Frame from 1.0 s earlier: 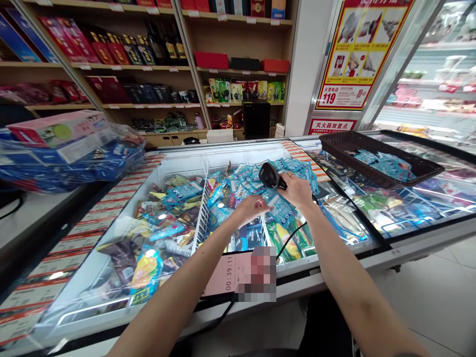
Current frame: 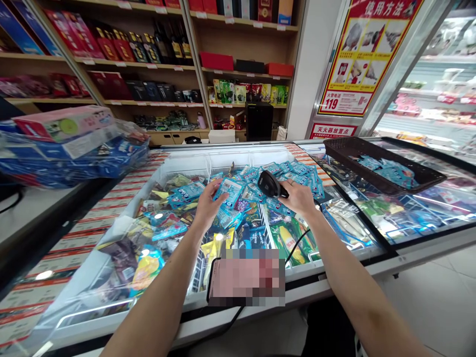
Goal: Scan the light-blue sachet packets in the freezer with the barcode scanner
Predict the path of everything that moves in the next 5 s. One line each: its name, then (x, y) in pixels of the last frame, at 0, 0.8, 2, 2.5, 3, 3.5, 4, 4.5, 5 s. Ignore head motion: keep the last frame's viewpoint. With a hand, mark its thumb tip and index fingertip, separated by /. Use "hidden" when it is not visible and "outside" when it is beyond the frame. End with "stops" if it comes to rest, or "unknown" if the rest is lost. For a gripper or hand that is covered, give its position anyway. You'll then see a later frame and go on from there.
black corded barcode scanner: (271, 185) (256, 192) (252, 195) (252, 195) (252, 195) (259, 191) (266, 187) (271, 182) (268, 186)
light-blue sachet packet: (231, 192) (223, 187) (226, 187) (226, 188) (227, 188) (219, 188) (203, 197) (190, 203) (190, 202)
left hand: (229, 194)/(223, 180) (221, 192)/(217, 179) (221, 191)/(222, 180) (221, 191)/(222, 180) (222, 191)/(223, 180) (211, 191)/(214, 179) (223, 198)/(225, 196) (212, 195)/(216, 187) (238, 206)/(239, 206)
right hand: (281, 194)/(279, 184) (265, 199)/(263, 190) (262, 203)/(261, 193) (262, 203)/(260, 193) (261, 203)/(260, 193) (268, 199)/(266, 189) (275, 196)/(273, 185) stops

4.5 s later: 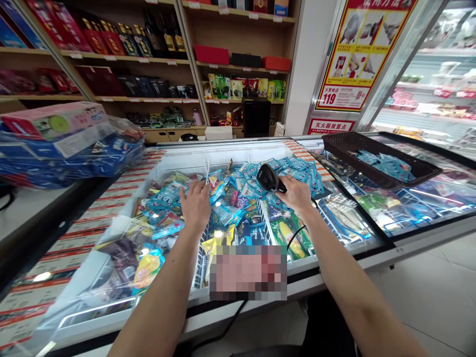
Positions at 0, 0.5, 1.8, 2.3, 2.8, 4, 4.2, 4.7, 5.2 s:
black corded barcode scanner: (270, 178) (268, 182) (265, 185) (264, 184) (259, 189) (255, 194) (255, 195) (259, 192) (266, 185)
light-blue sachet packet: hidden hidden (239, 202) (222, 184) (225, 187) (225, 187) (225, 187) (200, 192) (184, 198)
left hand: (211, 192)/(215, 184) (238, 202)/(238, 203) (242, 209)/(244, 198) (226, 190)/(216, 181) (223, 189)/(217, 188) (224, 190)/(217, 185) (223, 189)/(214, 183) (216, 194)/(218, 187) (204, 195)/(208, 192)
right hand: (278, 189)/(278, 180) (277, 191)/(276, 182) (273, 194)/(272, 183) (273, 193)/(272, 183) (268, 197)/(266, 187) (263, 202)/(262, 192) (263, 201)/(262, 191) (268, 199)/(266, 190) (275, 193)/(273, 184)

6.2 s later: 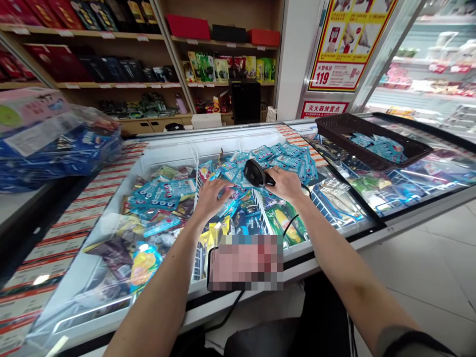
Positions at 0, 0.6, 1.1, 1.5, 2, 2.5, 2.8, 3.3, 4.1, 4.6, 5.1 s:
black corded barcode scanner: (258, 175) (258, 176) (250, 182) (250, 183) (250, 182) (252, 180) (253, 179) (258, 175) (254, 178) (251, 181) (249, 185)
light-blue sachet packet: (227, 190) (222, 177) (220, 178) (221, 179) (221, 179) (199, 182) (184, 190) (172, 197) (174, 192) stops
left hand: (232, 190)/(234, 186) (209, 184)/(210, 174) (206, 180)/(209, 173) (209, 181)/(211, 173) (207, 183)/(211, 173) (206, 187)/(208, 176) (204, 191)/(207, 186) (191, 191)/(196, 186) (233, 193)/(221, 181) (214, 184)/(208, 178) (216, 185)/(208, 179)
right hand: (267, 184)/(265, 173) (266, 183)/(265, 174) (262, 188)/(259, 179) (260, 189)/(259, 180) (260, 189)/(258, 180) (264, 188)/(261, 178) (263, 188)/(261, 178) (267, 184)/(264, 174) (264, 186)/(262, 176) (262, 188)/(260, 178) (259, 191)/(257, 181)

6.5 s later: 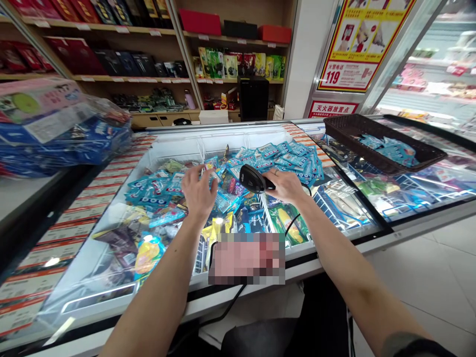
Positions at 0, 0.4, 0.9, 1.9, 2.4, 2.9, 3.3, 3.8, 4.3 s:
black corded barcode scanner: (255, 179) (263, 172) (262, 172) (260, 175) (259, 176) (257, 177) (252, 181) stops
light-blue sachet packet: (201, 179) (187, 182) stops
light-blue sachet packet: hidden hidden hidden (229, 186) (232, 185) (222, 179) (223, 174) stops
left hand: (218, 182)/(216, 171) (216, 181)/(215, 178) (237, 189)/(241, 176) (238, 191)/(235, 182) (241, 195)/(238, 181) (222, 178)/(206, 163) (220, 179)/(214, 170) (218, 177)/(214, 168) (220, 178)/(218, 169)
right hand: (265, 187)/(263, 177) (272, 181)/(270, 171) (272, 181)/(270, 171) (269, 184)/(268, 174) (268, 184)/(267, 174) (266, 185)/(264, 176) (262, 189)/(261, 179) stops

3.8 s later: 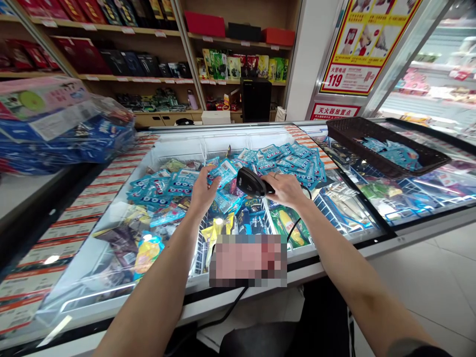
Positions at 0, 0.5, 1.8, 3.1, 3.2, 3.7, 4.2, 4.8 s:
black corded barcode scanner: (253, 182) (253, 183) (259, 179) (255, 192) stops
light-blue sachet packet: (225, 174) (226, 174) (204, 182) (184, 182) (184, 182) (184, 182) (184, 182) hidden
left hand: (220, 178)/(216, 169) (222, 179)/(221, 169) (224, 181)/(222, 168) (223, 185)/(223, 167) stops
right hand: (264, 192)/(262, 180) (263, 192)/(262, 181) (269, 186)/(267, 177) (266, 201)/(264, 187) stops

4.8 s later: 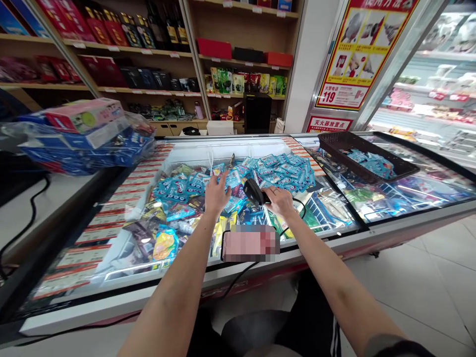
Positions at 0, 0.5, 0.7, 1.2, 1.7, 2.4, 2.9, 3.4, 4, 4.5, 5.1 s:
black corded barcode scanner: (256, 192) (257, 191) (258, 190) (260, 188) (272, 179) (269, 176) (269, 175) (267, 178) (267, 179) (264, 181) (263, 183)
light-blue sachet packet: (233, 178) (219, 187) (216, 187) (193, 192) (202, 187) stops
light-blue sachet packet: hidden hidden hidden hidden hidden (256, 188) (254, 186) (247, 181) (244, 176) stops
left hand: (231, 187)/(228, 172) (231, 188)/(234, 186) (232, 188)/(231, 186) (208, 189)/(210, 186) (237, 187)/(239, 182) (260, 190)/(257, 179) (256, 191)/(251, 175) (250, 187)/(243, 179) (245, 184)/(238, 172) (242, 180)/(238, 171) (242, 180)/(238, 171)
right hand: (265, 200)/(263, 190) (266, 199)/(265, 189) (267, 199)/(266, 189) (268, 196)/(267, 188) (278, 188)/(279, 181) (274, 186)/(276, 178) (275, 184)/(276, 177) (274, 187)/(273, 179) (274, 187)/(273, 178) (272, 189)/(271, 180) (271, 191)/(270, 183)

